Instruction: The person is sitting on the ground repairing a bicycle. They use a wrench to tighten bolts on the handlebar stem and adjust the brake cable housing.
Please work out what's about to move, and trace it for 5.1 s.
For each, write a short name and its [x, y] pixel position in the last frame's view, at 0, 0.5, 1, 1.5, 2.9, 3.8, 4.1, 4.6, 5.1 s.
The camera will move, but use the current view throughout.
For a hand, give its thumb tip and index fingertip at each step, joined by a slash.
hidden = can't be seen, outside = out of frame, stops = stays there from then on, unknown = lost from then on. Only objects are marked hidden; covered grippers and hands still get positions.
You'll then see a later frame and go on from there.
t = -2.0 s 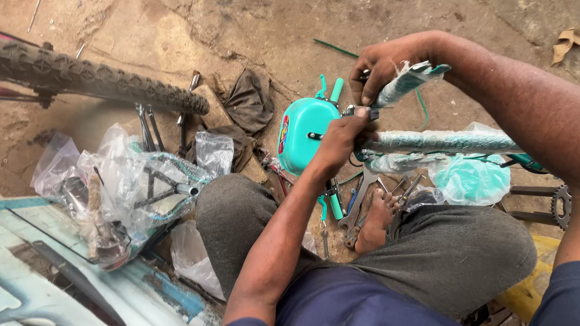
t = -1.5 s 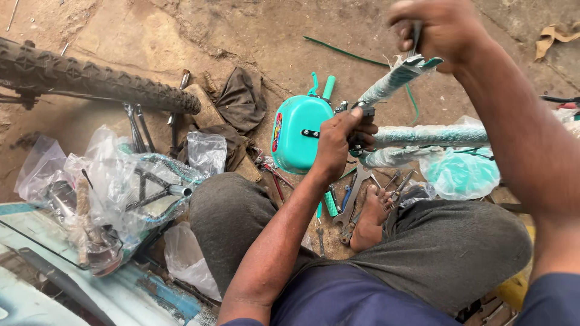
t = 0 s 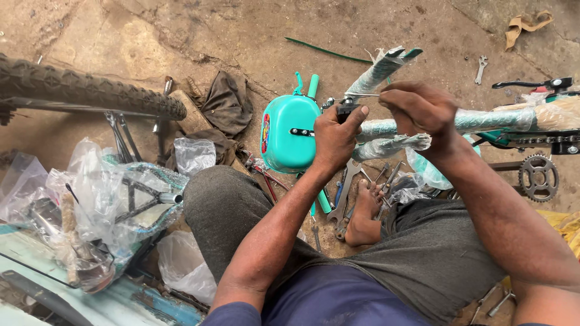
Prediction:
teal plastic-wrapped bicycle frame: [458, 122] [459, 115] [467, 114] [415, 122] [399, 128] [450, 121] [453, 121] [457, 122] [462, 118]
small silver wrench: [372, 94] [375, 94] [378, 94] [380, 90] hidden [348, 170] [358, 164] [359, 162] [357, 160]
left hand: [365, 109]/[360, 119] [364, 106]/[359, 118] [365, 107]/[358, 120] [366, 106]/[358, 116] [345, 109]/[351, 124] [346, 120]/[351, 122] [345, 121]/[350, 123] [343, 123]/[358, 121] [353, 121]/[355, 117]
right hand: [384, 96]/[386, 94] [387, 96]/[390, 90] [385, 98]/[388, 86] [397, 91]/[393, 82] [299, 61]/[297, 57] [352, 153]/[344, 149] [361, 146]/[352, 149] [361, 144]/[348, 147] [364, 142]/[349, 146]

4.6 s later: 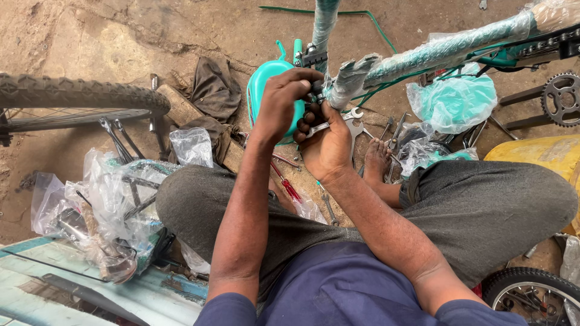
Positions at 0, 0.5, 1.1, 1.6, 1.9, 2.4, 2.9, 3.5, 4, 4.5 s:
small silver wrench: [330, 123] [327, 121] [327, 122] [323, 123] [323, 123] [323, 123] [317, 130] [317, 130] [338, 130] [331, 122]
left hand: [303, 85]/[319, 80] [311, 80]/[317, 75] [304, 88]/[305, 80] [286, 81]/[311, 74] [305, 85]/[311, 80] [291, 78]/[308, 73] [321, 86]/[303, 85] [299, 75]/[315, 91] [301, 77]/[322, 91] [294, 74]/[320, 88]
right hand: [329, 104]/[316, 109] [330, 100]/[316, 108] [329, 100]/[314, 109] [326, 101]/[312, 109] [326, 101]/[312, 112] [326, 101]/[312, 109] [324, 102]/[312, 108] [327, 102]/[311, 109] [329, 142]/[323, 138] [339, 128]/[341, 118]

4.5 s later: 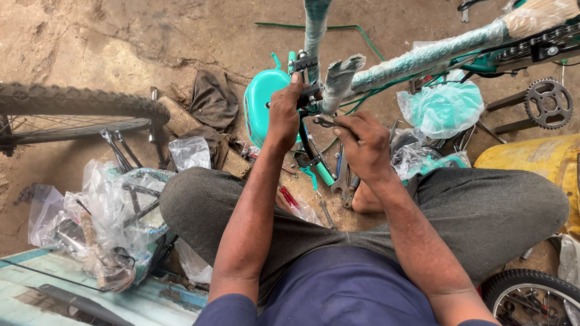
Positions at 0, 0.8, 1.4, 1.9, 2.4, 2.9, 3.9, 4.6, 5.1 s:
teal plastic-wrapped bicycle frame: [412, 62] [417, 59] [416, 52] [418, 58] [397, 62] [366, 49] [348, 41] [351, 43] [356, 47]
small silver wrench: [330, 122] [332, 107] [327, 105] [320, 113] [408, 33] [294, 27] [275, 34] [274, 21] [277, 40]
left hand: [294, 77]/[318, 91] [304, 78]/[325, 94] [305, 78]/[323, 93] [305, 80]/[320, 91] [296, 72]/[309, 73] [314, 65]/[313, 56] [310, 64]/[315, 65] [306, 70]/[294, 62] [306, 69]/[290, 62]
right hand: [338, 128]/[339, 119] [341, 111]/[344, 111] [331, 114]/[330, 112] [328, 123]/[322, 125] [413, 44]/[413, 38] [299, 8]/[294, 4] [263, 33]/[258, 37] [275, 18]/[259, 20] [290, 37]/[277, 44]

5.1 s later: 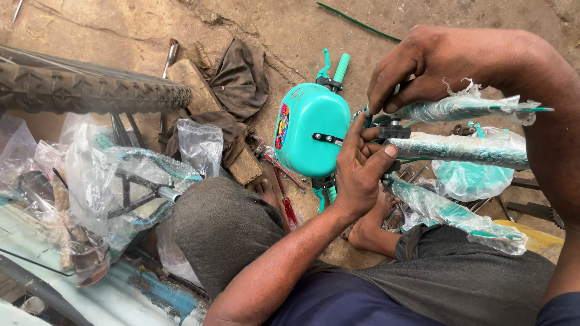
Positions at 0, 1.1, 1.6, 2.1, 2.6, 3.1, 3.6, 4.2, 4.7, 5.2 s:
teal plastic-wrapped bicycle frame: [458, 149] [453, 162] [492, 179] [490, 183] [489, 183] [520, 189] [489, 170] [447, 160] [467, 169] [474, 160]
small silver wrench: [373, 107] [409, 45] [404, 132] [400, 218] [396, 213] [439, 112] [375, 85] [383, 95] [360, 131] hidden
left hand: [389, 148]/[364, 114] [370, 117]/[365, 108] [365, 115]/[358, 122] [366, 116]/[359, 122] [373, 111]/[369, 131] [354, 150]/[354, 145] [365, 131]/[361, 116] [371, 129]/[363, 114] [372, 130]/[363, 120] [362, 124]/[358, 121]
right hand: [393, 114]/[371, 110] [402, 32]/[402, 25] [443, 176]/[447, 154] [411, 190]/[418, 167] [408, 187]/[414, 166] [451, 98]/[450, 91] [384, 50]/[365, 46] [390, 83]/[369, 62] [366, 152]/[339, 135] [563, 64]/[547, 62]

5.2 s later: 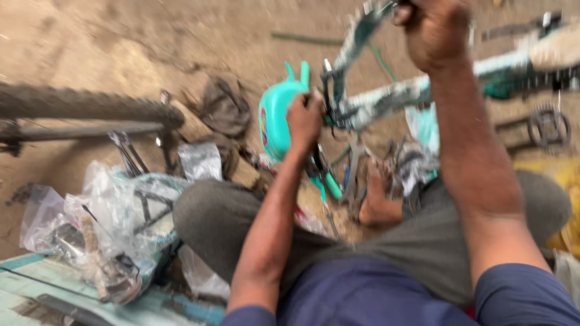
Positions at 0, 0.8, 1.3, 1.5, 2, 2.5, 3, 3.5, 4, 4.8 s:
teal plastic-wrapped bicycle frame: [412, 91] [450, 89] [444, 91] [437, 92] [440, 89] [434, 93] [445, 91] [434, 92] [436, 93] [437, 88]
left hand: [319, 94]/[317, 95] [325, 112]/[324, 114] [325, 117]/[329, 114] [323, 116]/[324, 112] [323, 109]/[320, 112] [327, 110]/[322, 109] [331, 112]/[327, 109] [330, 112]/[325, 114] stops
right hand: outside [390, 90]/[387, 80] [386, 106]/[381, 94] [373, 125]/[373, 109] [350, 139]/[362, 122] [372, 137]/[371, 132] [367, 95]/[364, 96] [348, 139]/[351, 133] [365, 144]/[360, 138] [350, 138]/[351, 133]

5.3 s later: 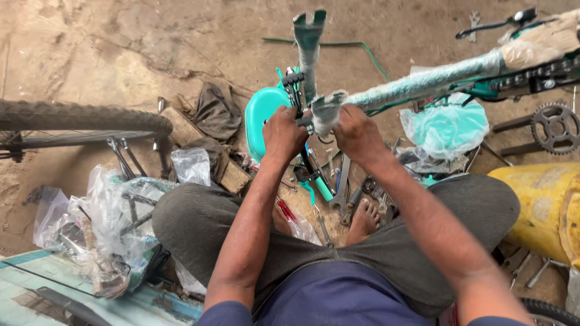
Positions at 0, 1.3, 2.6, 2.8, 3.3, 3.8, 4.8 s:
teal plastic-wrapped bicycle frame: [412, 86] [428, 87] [402, 87] [397, 84] [403, 84] [405, 87] [406, 81]
left hand: [309, 113]/[297, 119] [321, 84]/[308, 90] [316, 91]/[304, 97] [315, 84]/[301, 87] [318, 84]/[301, 93] [321, 81]/[311, 86] [320, 79]/[307, 83]
right hand: [335, 133]/[338, 127] [331, 115]/[328, 113] [329, 151]/[328, 145] [319, 152]/[322, 149] [324, 154]/[328, 151] [364, 140]/[362, 136] [338, 129]/[336, 128]

